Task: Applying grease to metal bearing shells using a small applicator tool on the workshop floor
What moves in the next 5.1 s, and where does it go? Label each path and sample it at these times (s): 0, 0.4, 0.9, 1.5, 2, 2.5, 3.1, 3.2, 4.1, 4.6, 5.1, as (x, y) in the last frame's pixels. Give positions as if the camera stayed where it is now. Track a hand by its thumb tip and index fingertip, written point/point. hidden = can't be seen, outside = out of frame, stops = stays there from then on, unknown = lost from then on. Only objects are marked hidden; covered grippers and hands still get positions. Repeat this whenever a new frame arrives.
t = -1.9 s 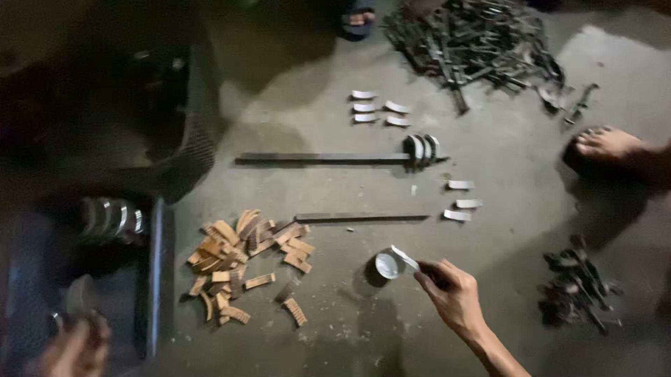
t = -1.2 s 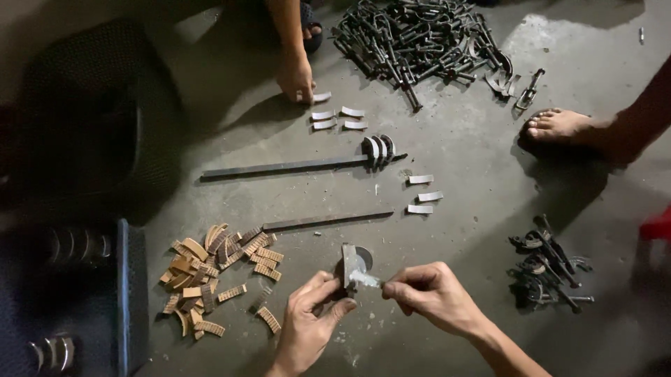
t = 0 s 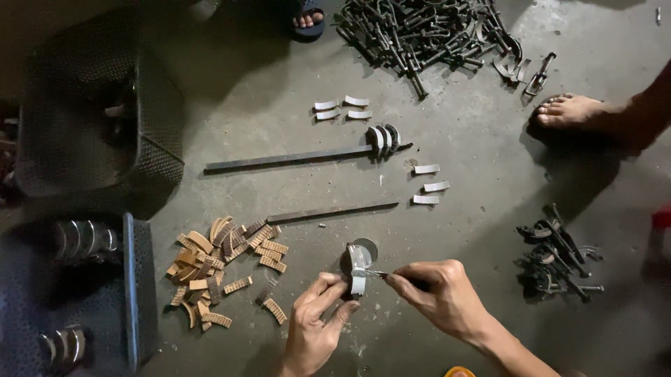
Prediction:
flat metal applicator blade: (375, 274) (381, 272) (408, 249) (401, 286) (395, 260) (374, 252) (378, 258) (374, 251) (358, 293) (378, 273) (359, 285)
curved metal bearing shell: (358, 270) (364, 287) (352, 265) (365, 135) (367, 142) stops
curved metal bearing shell: hidden hidden hidden hidden hidden hidden (45, 306) (93, 299) (348, 274) (342, 273) (351, 277)
left hand: (360, 306)/(356, 290) (349, 319)/(357, 303) (345, 295)/(352, 283) (359, 155)/(353, 146) (329, 231)/(330, 233) (58, 301)/(49, 316) (37, 310)/(50, 306) (101, 331)/(95, 308) (351, 314)/(349, 295) (347, 309)/(348, 297) (350, 316)/(352, 300)
right hand: (390, 283)/(389, 282) (396, 280)/(395, 289) (421, 262)/(412, 270) (413, 301)/(409, 307) (410, 274)/(407, 275) (383, 263)/(384, 260) (385, 272)/(386, 261) (386, 267)/(383, 260) (372, 299)/(371, 303) (394, 284)/(391, 285) (374, 295)/(372, 283)

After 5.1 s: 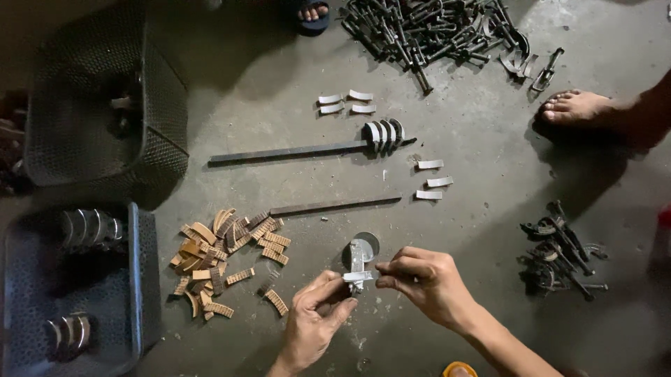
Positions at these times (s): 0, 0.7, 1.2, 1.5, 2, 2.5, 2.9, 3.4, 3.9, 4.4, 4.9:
flat metal applicator blade: (365, 275) (358, 275) (383, 254) (367, 279) (371, 268) (373, 268) (375, 268) (377, 271) (385, 271) (375, 276) (376, 275)
curved metal bearing shell: (356, 267) (358, 271) (344, 265) (343, 263) (344, 261) (353, 269) (349, 268) (358, 275) (364, 289) (351, 270) (362, 278)
left hand: (355, 306)/(358, 290) (353, 308)/(364, 290) (347, 299)/(352, 287) (350, 299)/(352, 284) (350, 295)/(350, 285) (356, 304)/(356, 288) (354, 305)/(354, 288) (357, 309)/(360, 290) (352, 320)/(360, 304) (354, 302)/(357, 289) (358, 312)/(361, 293)
right hand: (379, 285)/(378, 274) (374, 282)/(381, 295) (403, 265)/(399, 269) (388, 284)/(387, 283) (392, 281)/(388, 278) (392, 282)/(390, 280) (393, 280)/(389, 282) (396, 282)/(394, 281) (404, 280)/(402, 290) (394, 290)/(388, 283) (394, 285)/(392, 284)

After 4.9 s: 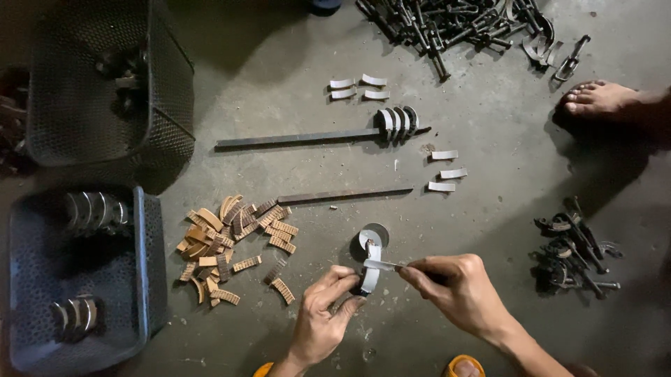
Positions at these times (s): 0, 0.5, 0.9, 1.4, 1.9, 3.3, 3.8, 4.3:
flat metal applicator blade: (385, 266) (405, 239) (374, 277) (377, 278) (383, 262) (433, 252) (413, 241) (410, 241)
curved metal bearing shell: (371, 269) (367, 271) (364, 260) (361, 259) (368, 275) (378, 125) stops
left hand: (366, 302)/(369, 284) (363, 305)/(367, 289) (369, 298)/(370, 279) (366, 294)/(363, 283) (359, 308)/(364, 286) (370, 178)/(371, 165) unknown
right hand: (404, 277)/(401, 275) (423, 253)/(415, 265) (392, 289)/(386, 289) (398, 286)/(397, 286) (402, 271)/(397, 277) (446, 268)/(440, 274) (427, 254)/(427, 266) (428, 254)/(426, 247)

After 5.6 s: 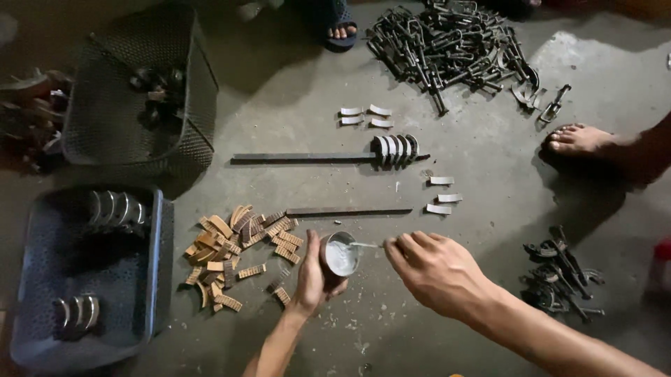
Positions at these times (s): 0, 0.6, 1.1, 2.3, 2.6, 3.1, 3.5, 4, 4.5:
flat metal applicator blade: (368, 245) (371, 272) (360, 261) (369, 252) (376, 254) (371, 255) (377, 252) (359, 259) (363, 263)
small metal cup of grease: (340, 254) (351, 263) (351, 256) (356, 256) (355, 259) (361, 257) (359, 253) (350, 265) (345, 267)
left hand: (306, 235)/(351, 242) (334, 255)/(358, 245) (330, 244)/(353, 241) (334, 244)/(356, 239) (338, 253)/(353, 229) (347, 234)/(368, 234) (346, 251)/(361, 230) (328, 252)/(355, 254) (327, 254)/(354, 262)
right hand: (401, 264)/(388, 237) (383, 280)/(388, 293) (369, 273)/(381, 278) (392, 260)/(387, 243) (389, 266)/(393, 276) (395, 257)/(389, 245) (387, 263)/(392, 275) (387, 274)/(383, 255) (393, 285)/(386, 261)

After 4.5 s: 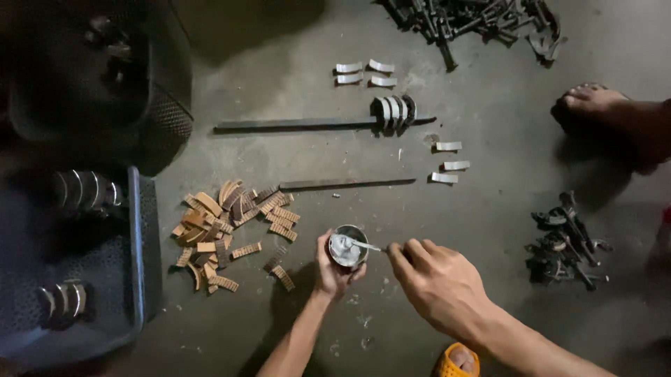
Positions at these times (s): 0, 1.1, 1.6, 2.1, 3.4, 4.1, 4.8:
flat metal applicator blade: (367, 246) (397, 234) (390, 231) (385, 228) (391, 274) (388, 277) (395, 263)
small metal cup of grease: (347, 246) (382, 229) (373, 221) stops
left hand: (327, 233)/(356, 241) (384, 245)/(368, 205) (268, 277)/(242, 262) (88, 246)/(73, 259) (378, 296)/(371, 280) stops
right hand: (399, 270)/(392, 244) (415, 250)/(413, 246) unknown

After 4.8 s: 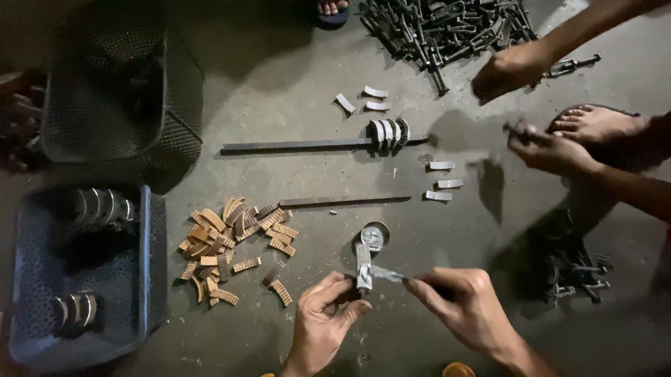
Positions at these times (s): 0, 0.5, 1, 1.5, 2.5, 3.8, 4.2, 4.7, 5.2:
flat metal applicator blade: (390, 275) (381, 286) (393, 275) (427, 249) (378, 297) (405, 267) (414, 253) (408, 274) (412, 237)
curved metal bearing shell: (364, 267) (367, 272) (378, 291) (370, 285) (362, 274) (365, 285) (354, 212) (368, 136) (386, 129)
left hand: (372, 306)/(369, 294) (373, 312)/(366, 296) (367, 325)/(372, 309) (364, 319)/(368, 305) (367, 312)/(364, 300) (364, 321)/(366, 304) (354, 235)/(357, 227) (370, 154)/(367, 154) (148, 276)/(148, 274)
right hand: (411, 290)/(409, 290) (404, 295)/(405, 295) (412, 284)/(413, 296) (437, 272)/(426, 272) (401, 306)/(400, 304) (419, 295)/(412, 285) (429, 280)/(425, 268) (425, 292)/(420, 288) (425, 253)/(426, 249)

